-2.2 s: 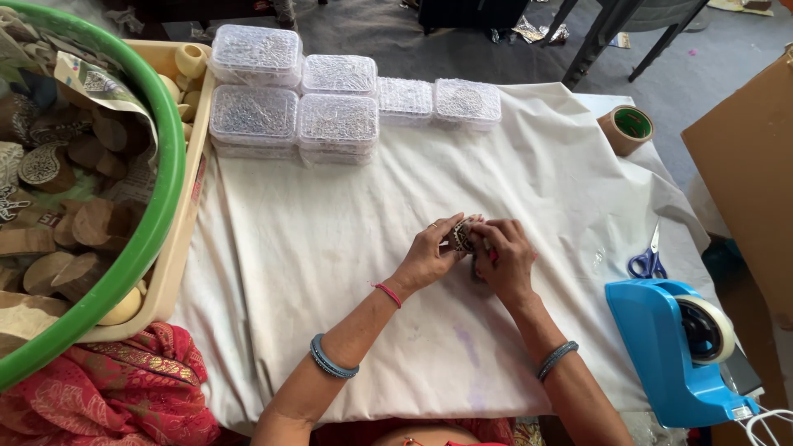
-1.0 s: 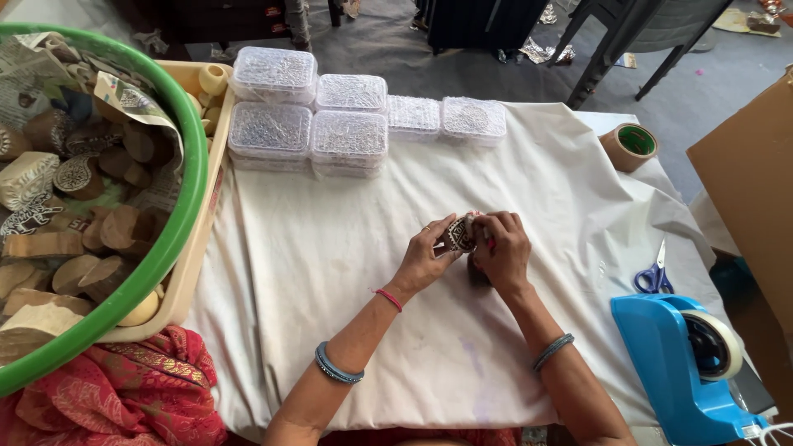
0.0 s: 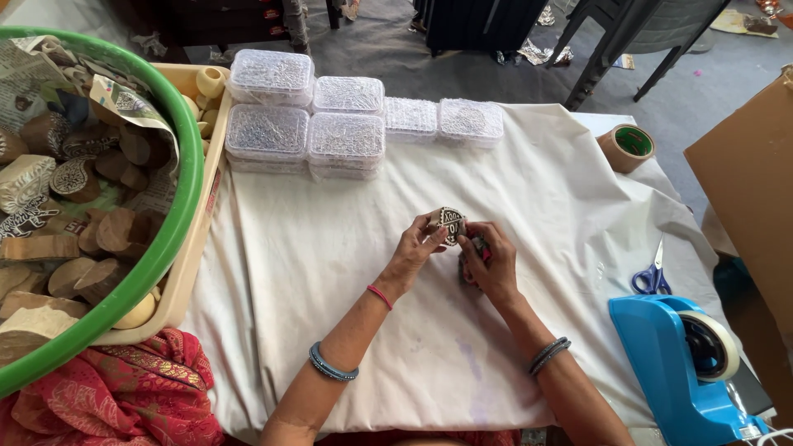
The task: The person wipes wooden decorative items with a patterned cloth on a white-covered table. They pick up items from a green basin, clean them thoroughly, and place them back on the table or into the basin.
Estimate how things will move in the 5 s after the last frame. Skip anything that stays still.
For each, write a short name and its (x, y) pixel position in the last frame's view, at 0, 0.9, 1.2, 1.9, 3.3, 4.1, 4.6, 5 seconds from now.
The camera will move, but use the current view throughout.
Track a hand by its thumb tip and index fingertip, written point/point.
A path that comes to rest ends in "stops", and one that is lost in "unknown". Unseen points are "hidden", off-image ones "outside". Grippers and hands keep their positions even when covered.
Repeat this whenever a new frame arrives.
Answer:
heart-shaped wooden LOVE stamp: (450, 227) (443, 246) (443, 244) (445, 246) (433, 237) (438, 238) stops
left hand: (447, 231)/(446, 212) (429, 215)/(452, 237) (431, 217)/(452, 241) (435, 217)/(457, 239) (417, 211)/(446, 224) (425, 215)/(450, 231) (429, 217)/(455, 231) (424, 215)/(455, 224)
right hand: (461, 237)/(467, 224) (463, 239)/(461, 230) (449, 253)/(443, 240) (462, 235)/(461, 227) (442, 261)/(438, 254) (443, 259)/(435, 247) (445, 258)/(437, 247) (471, 231)/(474, 223)

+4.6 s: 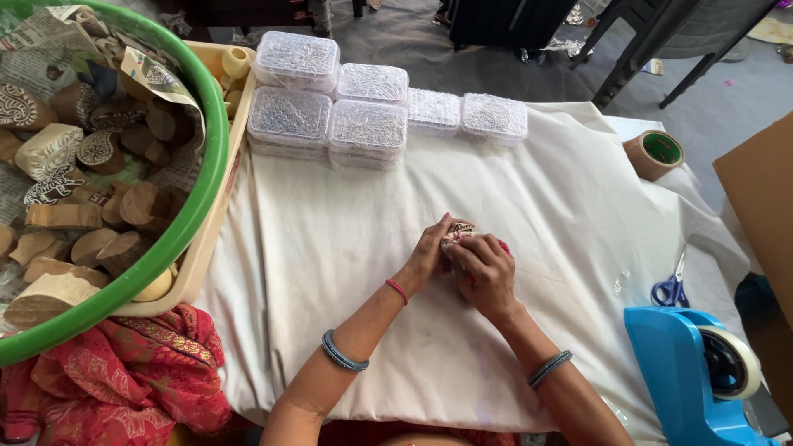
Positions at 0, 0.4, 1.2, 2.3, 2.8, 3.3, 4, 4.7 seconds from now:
heart-shaped wooden LOVE stamp: (458, 235) (454, 239) (444, 232) (449, 230) (448, 228) (464, 240) (510, 221) (560, 207)
red and green patterned wiping cloth: (481, 259) (486, 263) (474, 267) (472, 264) (509, 266) (528, 255) (500, 269) (507, 269)
left hand: (446, 214)/(471, 229) (441, 211)/(471, 222) (427, 205)/(459, 213) (432, 206)/(462, 213) (435, 206)/(453, 211) (448, 222)/(460, 215) (500, 307)/(511, 256) (485, 290)/(495, 260)
right hand: (460, 256)/(453, 243) (488, 230)/(491, 222) (468, 246)/(465, 239) (457, 257)/(447, 244) (493, 250)/(504, 231) (453, 260)/(465, 220) (529, 215)/(509, 214) (549, 218)/(577, 199)

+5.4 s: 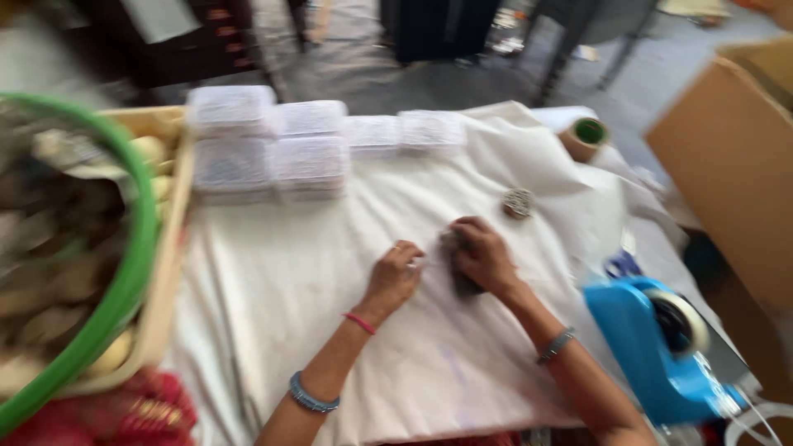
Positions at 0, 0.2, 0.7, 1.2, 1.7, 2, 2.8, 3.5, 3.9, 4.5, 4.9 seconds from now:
red and green patterned wiping cloth: (462, 261) (467, 232) (463, 237) (464, 235) (463, 234) (463, 233) (471, 234) (454, 249) stops
round floral wooden stamp: hidden hidden hidden hidden hidden (32, 257) outside outside stops
small carved wooden stamp: hidden hidden hidden hidden hidden hidden hidden (38, 265) (54, 253) stops
left hand: (422, 267)/(422, 257) (405, 293)/(403, 280) outside (34, 297)/(12, 257) (22, 271)/(32, 263) (24, 247)/(5, 244) (32, 294)/(12, 275) (74, 299)/(17, 252) (71, 310)/(2, 319) (90, 221)/(89, 192) (113, 213)/(108, 195)
right hand: (459, 248)/(452, 228) (437, 251)/(439, 220) (438, 251)/(439, 226) (441, 248)/(442, 225) (442, 248)/(443, 224) (442, 248)/(443, 224) (447, 251)/(447, 230) (437, 256)/(429, 228) (436, 250)/(436, 227) stops

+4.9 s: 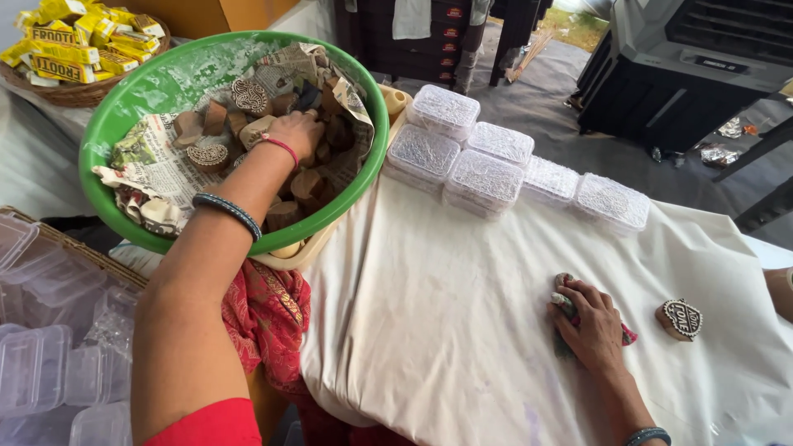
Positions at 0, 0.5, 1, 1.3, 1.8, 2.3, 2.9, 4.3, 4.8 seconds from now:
red and green patterned wiping cloth: (575, 311) (574, 312) (572, 304) (569, 296) (578, 303) (605, 297) (601, 297) (575, 296) (576, 303)
paisley-shaped wooden stamp: hidden (317, 82) (453, 160) (521, 249) (544, 278) (560, 281) (566, 294) stops
left hand: (312, 152)/(315, 138) (318, 92)/(301, 77) (437, 142)/(459, 161) (510, 236)/(527, 250) (543, 266)/(549, 267) (549, 305)/(547, 267) (566, 317)/(567, 252) (557, 307)/(563, 248) (554, 302)/(563, 248)
right hand: (552, 310)/(559, 289) (552, 310)/(558, 290) (551, 302)/(576, 276) (561, 312)/(568, 284) (574, 306)/(579, 279) (605, 288)/(617, 276) (597, 292)/(619, 270) (577, 308)/(569, 280) (580, 316)/(569, 287)

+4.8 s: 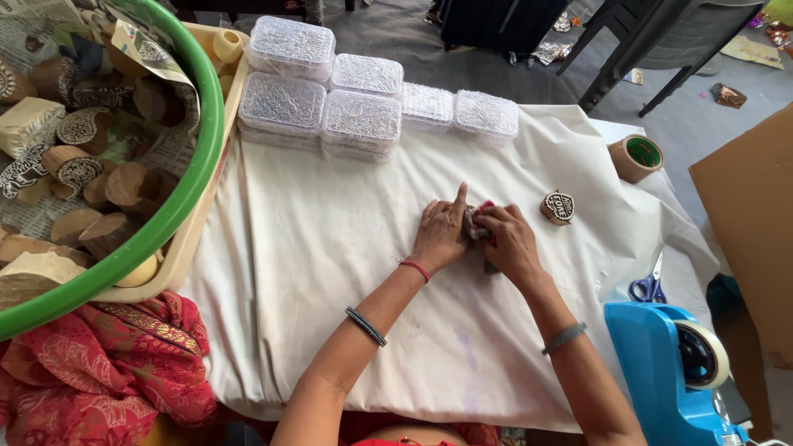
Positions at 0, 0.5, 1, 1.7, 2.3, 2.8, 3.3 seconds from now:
red and green patterned wiping cloth: (483, 232) (495, 253) (486, 232) (497, 243) (490, 236) (492, 242) (489, 229)
left hand: (463, 235)/(460, 181) (468, 241)/(461, 181) (467, 240)/(466, 185) (479, 250)/(482, 198) (473, 240)/(469, 183) (467, 216)/(471, 185) (457, 206)/(465, 187)
right hand: (489, 242)/(474, 218) (506, 272)/(488, 247) (482, 227)/(480, 207) (496, 216)/(491, 211) (480, 217)/(480, 212) (487, 216)/(483, 219) (486, 215)/(492, 201)

